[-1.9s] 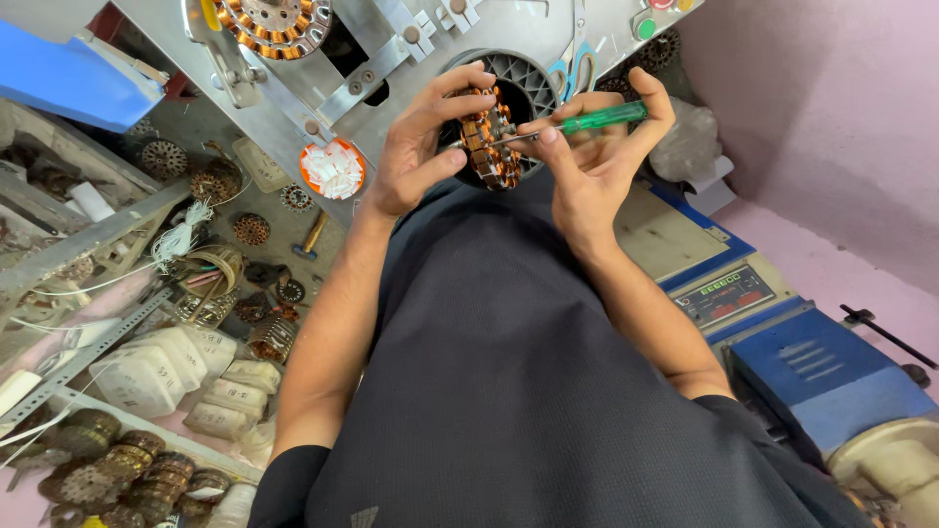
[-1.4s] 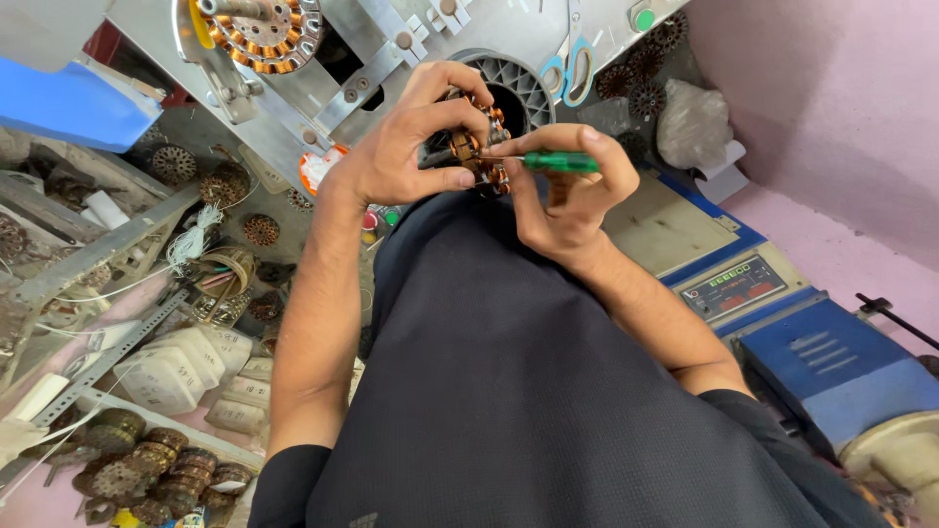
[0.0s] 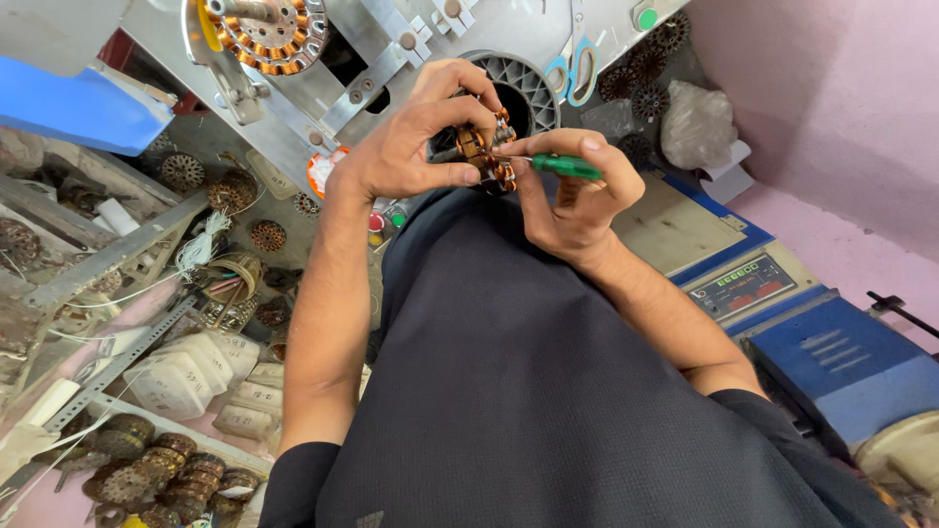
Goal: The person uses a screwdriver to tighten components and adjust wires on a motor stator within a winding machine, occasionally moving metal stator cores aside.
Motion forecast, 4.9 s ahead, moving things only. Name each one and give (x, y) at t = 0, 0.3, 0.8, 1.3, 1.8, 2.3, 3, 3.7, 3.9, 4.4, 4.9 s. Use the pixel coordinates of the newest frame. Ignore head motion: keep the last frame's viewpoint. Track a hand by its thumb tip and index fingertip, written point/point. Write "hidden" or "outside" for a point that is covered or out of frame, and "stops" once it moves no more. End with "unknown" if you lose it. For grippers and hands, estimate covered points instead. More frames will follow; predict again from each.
green-handled screwdriver: (547, 163) (552, 165) (546, 110) (571, 117) (680, 121) (623, 142) (598, 122) (606, 170) (586, 179) (589, 159) (561, 180)
copper-wound stator with steel shaft: (486, 150) (487, 148) (486, 149) (482, 143) (502, 135) (502, 135) (502, 135) (502, 135) (502, 135) (502, 135) (492, 151)
small white insulation piece: hidden hidden hidden hidden hidden hidden (357, 212) (531, 190) (523, 195) (525, 153) (507, 158)
left hand: (481, 187)/(485, 139) (481, 188)/(485, 142) (478, 188)/(483, 140) (468, 164)/(482, 110) (370, 147)/(363, 139) (349, 190)/(335, 183) (350, 217)/(350, 206) (515, 198)/(506, 196) (510, 204)/(504, 202) (486, 182)/(474, 160) (482, 167)/(491, 126)
right hand: (518, 156)/(582, 145) (523, 157)/(591, 146) (512, 127)/(573, 81) (537, 129)/(609, 80) (698, 80)/(732, 49) (604, 116)/(605, 91) (569, 120)/(551, 106) (550, 184)/(552, 170) (542, 187)/(540, 179) (544, 153)/(542, 138) (515, 159)/(516, 152)

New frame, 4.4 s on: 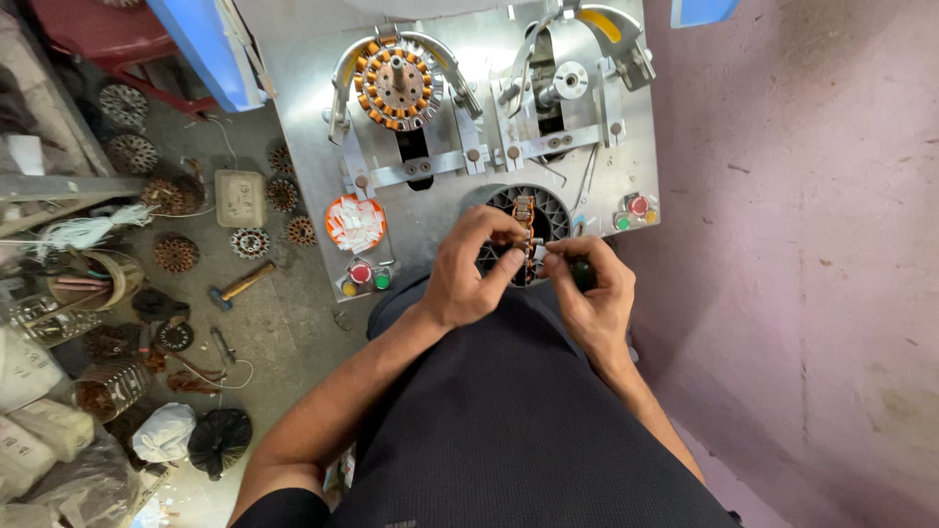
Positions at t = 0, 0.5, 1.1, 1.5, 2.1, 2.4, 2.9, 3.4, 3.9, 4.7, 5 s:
green-handled screwdriver: (581, 273) (558, 279) (547, 272) (544, 255) (563, 238) (571, 237) (557, 230) (555, 242) (598, 249) (553, 274) (540, 277)
copper-wound stator with steel shaft: (524, 232) (513, 243) (510, 246) (509, 247) (510, 245) (513, 248) (507, 250) (509, 243) (508, 241) stops
small white insulation piece: (540, 252) (525, 251) (521, 245) (517, 244) (524, 246) (529, 249) (518, 248) hidden hidden hidden hidden
left hand: (516, 255)/(515, 237) (501, 251)/(525, 225) (505, 248)/(524, 227) (505, 240)/(520, 224) (507, 245)/(524, 221) (506, 262)/(524, 223) (501, 260)/(519, 221) (495, 256)/(517, 219) (519, 288)/(528, 185) (501, 236)/(523, 199) (503, 242)/(520, 219)
right hand: (552, 258)/(556, 247) (528, 254)/(535, 249) (525, 249)/(530, 249) (526, 247)/(527, 239) (530, 252)/(534, 239) (531, 247)/(536, 238) (523, 243)/(533, 232) (523, 245)/(536, 227) (619, 244)/(639, 234) (535, 258)/(576, 276) (524, 258)/(557, 294)

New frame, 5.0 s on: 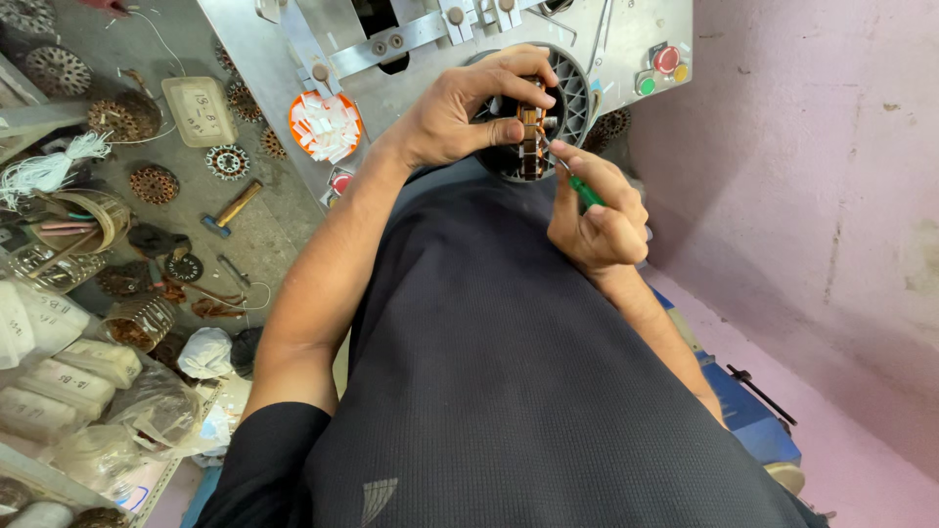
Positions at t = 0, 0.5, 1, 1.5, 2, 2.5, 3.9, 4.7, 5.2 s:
green-handled screwdriver: (578, 185) (638, 133) (624, 89) (598, 133) (621, 121) (637, 118) (647, 118) (541, 185) (595, 181)
small white insulation piece: hidden hidden hidden hidden hidden hidden hidden (472, 153) (532, 167)
left hand: (525, 140)/(545, 106) (523, 126)/(546, 84) (527, 133)/(536, 60) (530, 133)/(524, 68) (300, 177)/(292, 166) (311, 164)/(302, 163) (317, 177)/(296, 176) (459, 159)/(449, 145) (517, 171)/(514, 156)
right hand: (555, 160)/(604, 207) (592, 120)/(665, 114) (589, 89)/(656, 38) (565, 127)/(614, 112) (594, 119)/(662, 93) (602, 117)/(679, 89) (612, 118)/(687, 87) (490, 176)/(496, 151) (540, 167)/(553, 154)

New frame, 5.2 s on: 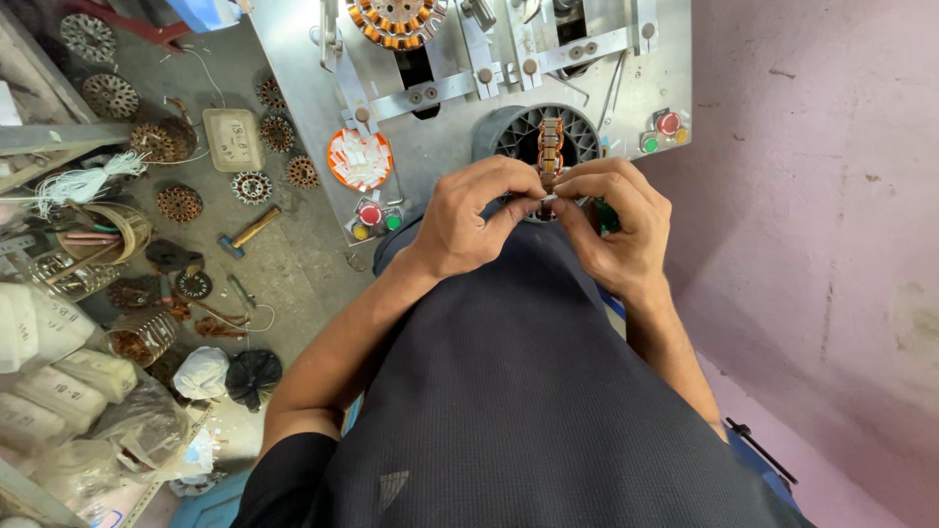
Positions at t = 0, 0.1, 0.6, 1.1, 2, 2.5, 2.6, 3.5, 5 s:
green-handled screwdriver: (603, 214) (602, 215) (577, 215) (602, 213) (594, 220) (590, 205) (601, 182) (612, 153) (663, 221)
copper-wound stator with steel shaft: (550, 158) (550, 158) (550, 158) (554, 175) (556, 187) (554, 189) (557, 190) (560, 185) (569, 183)
small white insulation piece: (549, 198) (548, 199) (545, 207) (570, 183) (563, 187) (559, 185) (562, 188) (553, 192) hidden
left hand: (535, 201)/(534, 187) (535, 200)/(535, 189) (535, 206)/(535, 194) (533, 182)/(558, 131) (544, 181)/(567, 165) (547, 186)/(564, 168) (547, 187)/(564, 168) (545, 207)/(565, 152) (586, 222)/(613, 135)
right hand: (555, 199)/(568, 188) (555, 201)/(568, 189) (554, 205)/(562, 197) (572, 191)/(583, 185) (567, 193)/(578, 192) (566, 194)/(573, 189) (567, 190)/(572, 179) (564, 187)/(578, 170) (624, 199)/(737, 229)

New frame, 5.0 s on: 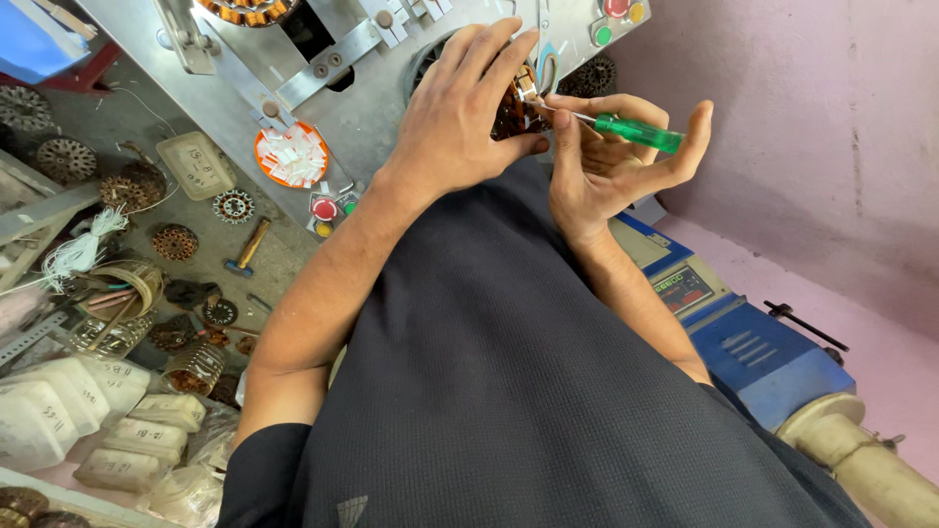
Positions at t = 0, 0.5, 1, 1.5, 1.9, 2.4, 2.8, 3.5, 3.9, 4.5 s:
green-handled screwdriver: (613, 125) (613, 119) (599, 132) (598, 116) (628, 109) (615, 116) (565, 134) (541, 111) (585, 102) (537, 111)
copper-wound stator with steel shaft: (521, 101) (518, 100) (523, 102) (522, 101) (521, 99) (488, 108) (475, 112) (479, 115) (478, 120) (470, 125)
left hand: (539, 147)/(533, 32) (540, 147)/(534, 32) (544, 143)/(537, 35) (538, 137)/(535, 32) (537, 142)/(532, 30) (523, 160)/(494, 42) (518, 157)/(484, 47) (484, 115)/(492, 79) stops
right hand: (567, 110)/(702, 111) (565, 107)/(711, 106) (556, 115)/(671, 124) (549, 104)/(676, 95) (585, 103)/(724, 92) (571, 107)/(705, 97) (528, 124)/(605, 129) (519, 108)/(580, 111) (542, 92)/(628, 67) (504, 103)/(544, 75)

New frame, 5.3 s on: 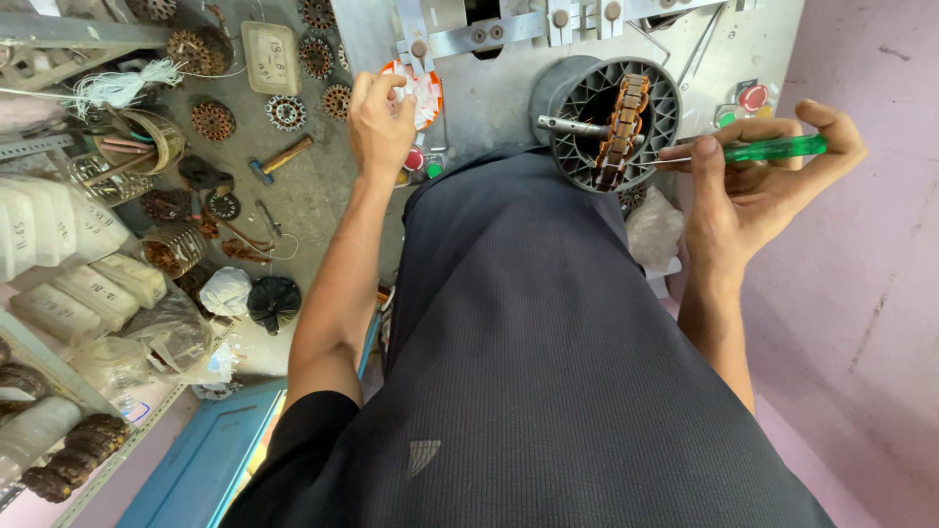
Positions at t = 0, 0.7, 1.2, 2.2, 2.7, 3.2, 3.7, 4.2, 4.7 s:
green-handled screwdriver: (737, 151) (740, 162) (646, 197) (644, 201) (684, 199) (689, 206) (684, 210) (676, 205) (664, 206)
small white insulation piece: hidden hidden hidden (596, 178) (638, 159) (643, 168) (641, 169) (633, 161) (626, 155)
left hand: (409, 101)/(400, 86) (406, 97)/(395, 93) (547, 164)/(552, 150) (585, 175)/(587, 166) (531, 40)/outside outside outside (558, 97)/(555, 39) (601, 155)/(636, 117)
right hand: (703, 146)/(795, 128) (725, 143)/(791, 126) (589, 183)/(605, 145) (610, 175)/(617, 166) (658, 161)/(658, 158) (661, 171)/(662, 171) (644, 182)/(660, 177) (637, 168)/(651, 160) (629, 159)/(645, 158)

